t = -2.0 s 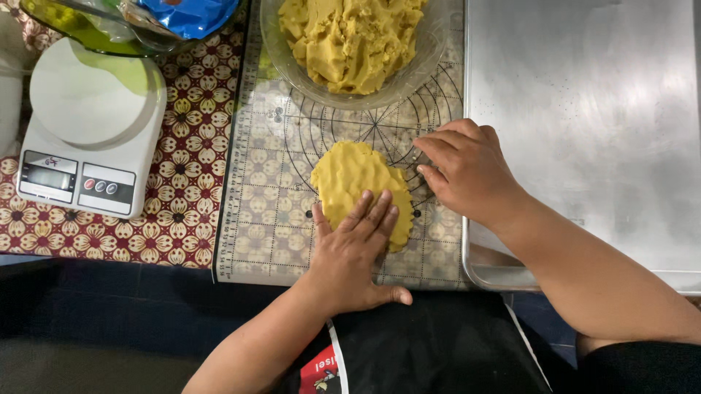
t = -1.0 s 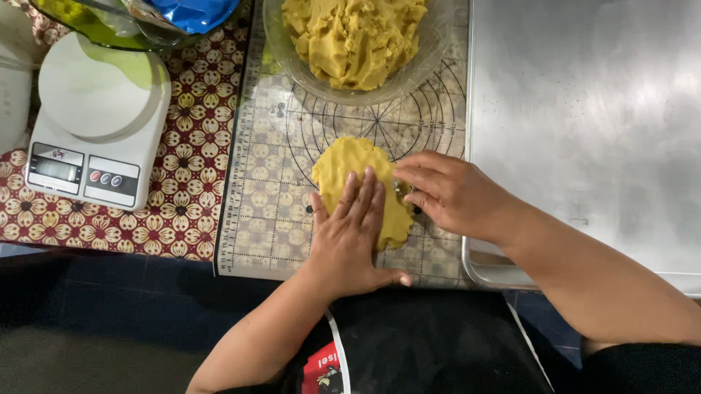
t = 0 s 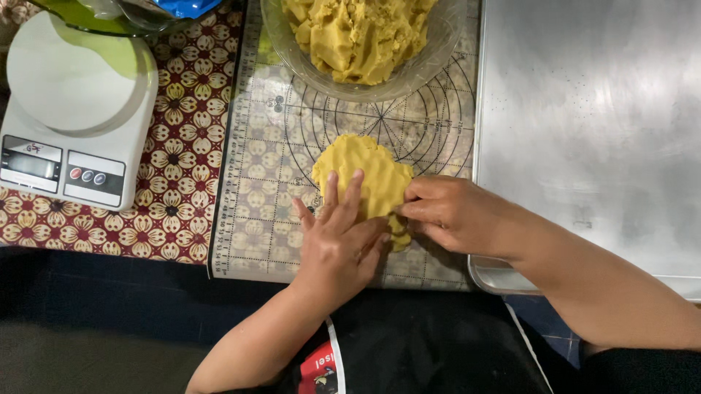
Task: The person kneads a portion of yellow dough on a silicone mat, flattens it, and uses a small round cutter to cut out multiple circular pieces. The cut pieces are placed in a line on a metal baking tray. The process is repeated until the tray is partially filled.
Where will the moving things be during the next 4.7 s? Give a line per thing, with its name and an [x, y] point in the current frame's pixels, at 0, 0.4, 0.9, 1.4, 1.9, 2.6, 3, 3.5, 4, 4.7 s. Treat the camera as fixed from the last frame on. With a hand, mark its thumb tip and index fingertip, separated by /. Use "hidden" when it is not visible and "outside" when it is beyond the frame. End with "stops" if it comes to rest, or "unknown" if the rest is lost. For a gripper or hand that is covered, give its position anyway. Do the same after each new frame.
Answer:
small round metal cutter: [399, 221] [399, 221] [409, 213] [421, 203] [400, 226] [398, 222] [397, 219] [421, 181] [415, 182] [408, 184]
round yellow dough piece: hidden hidden hidden hidden hidden hidden hidden [421, 180] [412, 181] [404, 179]
left hand: [385, 236]/[383, 228] [384, 230]/[386, 224] [386, 233]/[386, 224] [415, 299]/[407, 219] [403, 282]/[365, 185] [402, 272]/[370, 188] [397, 263]/[367, 188] [422, 181]/[425, 166] [426, 188]/[425, 178] [415, 185]/[427, 166]
right hand: [416, 225]/[402, 218] [417, 220]/[407, 223] [420, 226]/[415, 235] [425, 196]/[403, 189] [405, 224]/[384, 220] [400, 220]/[399, 225] [419, 227]/[404, 224] [425, 202]/[423, 159] [415, 195]/[410, 172] [404, 197]/[408, 175]

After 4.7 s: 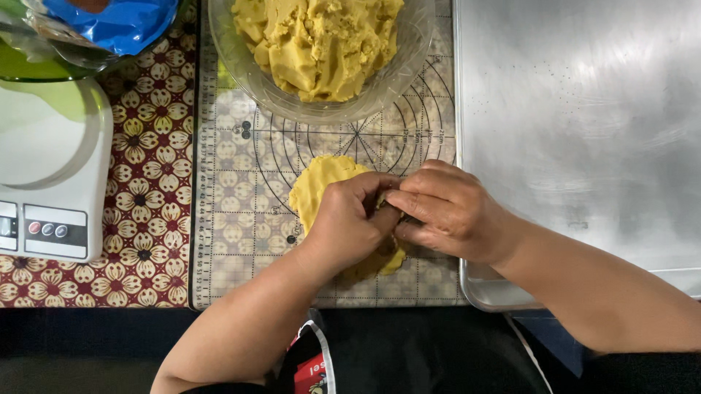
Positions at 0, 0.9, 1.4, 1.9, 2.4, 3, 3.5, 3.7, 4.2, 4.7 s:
small round metal cutter: [387, 207] [415, 179] stops
round yellow dough piece: [382, 202] [388, 189] [396, 196] [409, 189] [451, 171] [492, 63] [470, 71] [464, 72] [463, 69] [455, 71]
left hand: [395, 205]/[406, 184] [394, 202]/[392, 157] [393, 214]/[373, 125] [408, 215]/[367, 130] [424, 227]/[405, 158] [455, 248]/[446, 191] [461, 203]/[437, 149] [450, 205]/[426, 148] [448, 211]/[424, 151] [446, 214]/[423, 156]
right hand: [383, 223]/[384, 201] [421, 188]/[424, 177] [402, 198]/[400, 186] [403, 198]/[403, 191] [448, 183]/[441, 171] [493, 64]/[493, 55] [472, 69]/[474, 63] [467, 70]/[468, 64] [467, 67]/[467, 58] [455, 69]/[457, 59]

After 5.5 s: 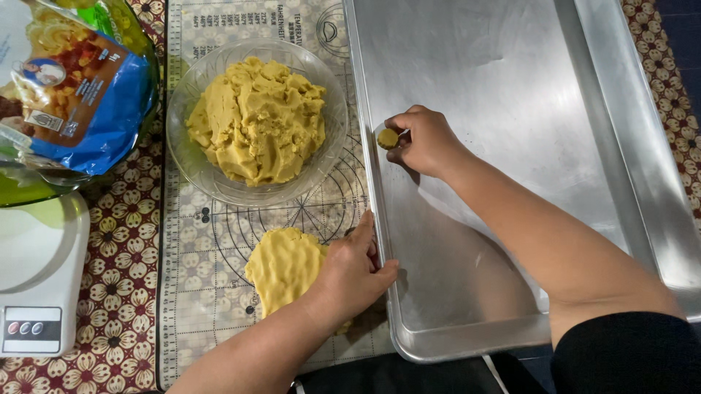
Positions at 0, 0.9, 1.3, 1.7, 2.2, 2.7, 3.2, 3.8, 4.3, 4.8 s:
small round metal cutter: [352, 233] [352, 233] [353, 237] [362, 222] [344, 273] [339, 277] [339, 276] hidden hidden [339, 278]
left hand: [394, 266]/[368, 215] [326, 258]/[335, 242] [385, 360]/[349, 268] [387, 374]/[349, 264] [328, 320]/[299, 254] [323, 288]/[322, 284] [326, 283]/[327, 281] [317, 297]/[327, 276] [313, 278]/[324, 259] [314, 277]/[318, 262]
right hand: [390, 152]/[386, 127] [368, 237]/[363, 225] [367, 237]/[355, 233] [354, 232]/[350, 202] [350, 282]/[336, 265] [349, 278]/[343, 271] [357, 263]/[346, 273] [350, 283]/[348, 272] [349, 274]/[343, 272] [361, 276]/[336, 268]

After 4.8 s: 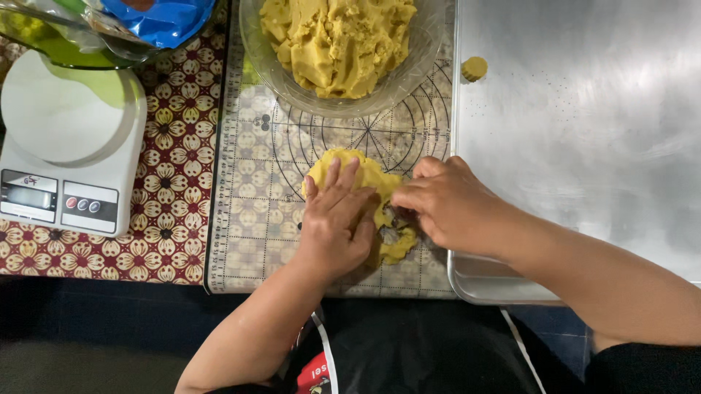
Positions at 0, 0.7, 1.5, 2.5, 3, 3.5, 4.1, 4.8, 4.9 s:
small round metal cutter: [395, 211] [431, 193] [430, 200] [439, 170] [433, 165] stops
round yellow dough piece: hidden [433, 193] [428, 198] [418, 166] [421, 165] [430, 165] [518, 92] [472, 97] [472, 97]
left hand: [371, 206]/[377, 191] [431, 206]/[436, 170] [434, 201]/[434, 191] [415, 166]/[413, 140] [421, 168]/[420, 153] [428, 179]/[419, 146] [460, 214]/[472, 197] [463, 229]/[462, 205] [466, 231]/[460, 204]
right hand: [420, 212]/[392, 202] [446, 186]/[439, 172] [428, 211]/[428, 191] [431, 178]/[440, 159] [430, 188]/[445, 179] [432, 177]/[417, 152] [514, 96]/[519, 80] [467, 97]/[473, 88] [468, 98]/[472, 90]

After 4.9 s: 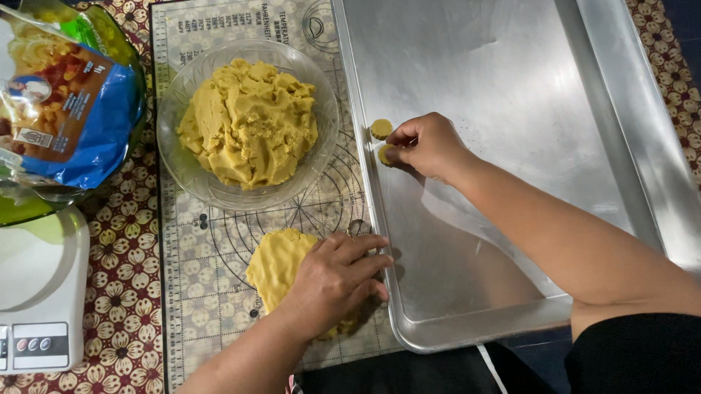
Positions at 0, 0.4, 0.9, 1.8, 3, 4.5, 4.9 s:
small round metal cutter: [359, 229] [359, 229] [357, 231] [353, 234] [348, 214] [326, 255] [328, 254]
left hand: [396, 288]/[387, 263] [393, 290]/[389, 258] [383, 297]/[374, 206] [324, 273]/[324, 230] [362, 347]/[319, 238] [310, 265]/[302, 280] [308, 268]/[299, 278]
right hand: [386, 154]/[388, 147] [386, 172]/[383, 146] [380, 170]/[381, 141] [370, 232]/[359, 227] [349, 229]/[351, 200] [327, 270]/[325, 257] [333, 273]/[344, 258]

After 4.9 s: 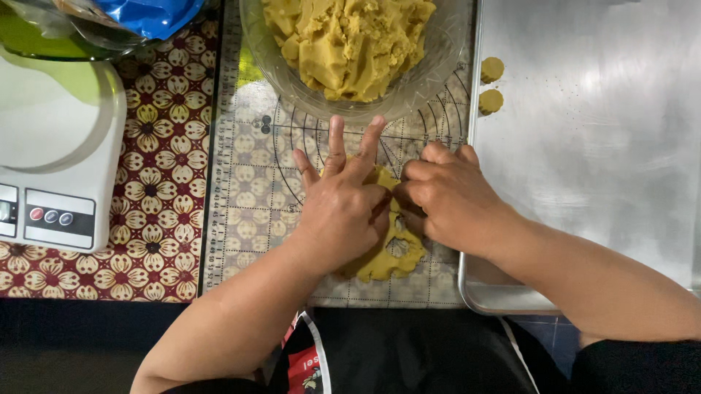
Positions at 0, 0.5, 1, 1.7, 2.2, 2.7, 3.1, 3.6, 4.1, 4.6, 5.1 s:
small round metal cutter: [401, 198] [401, 205] [421, 208] [444, 210] [422, 181] [434, 198] [435, 203] [448, 207] [454, 204] [449, 163] [443, 166]
round yellow dough piece: hidden hidden [419, 208] [445, 211] [422, 180] [432, 195] [428, 194] [424, 192] [434, 179] [428, 174] [428, 189]
left hand: [382, 207]/[370, 216] [374, 188]/[388, 176] [413, 217]/[415, 187] [442, 198]/[435, 181] [430, 179]/[421, 159] [447, 209]/[439, 180] [436, 210]/[437, 192] [427, 203]/[434, 185] [432, 206]/[440, 161] [432, 186]/[430, 177] [432, 188]/[435, 160]
right hand: [397, 219]/[411, 207] [409, 225]/[413, 206] [415, 212]/[426, 199] [433, 229]/[438, 201] [450, 206]/[450, 175] [435, 209]/[431, 183] [428, 219]/[428, 193] [429, 211]/[433, 192] [432, 202]/[430, 185] [460, 171]/[452, 145] [436, 177]/[442, 148]

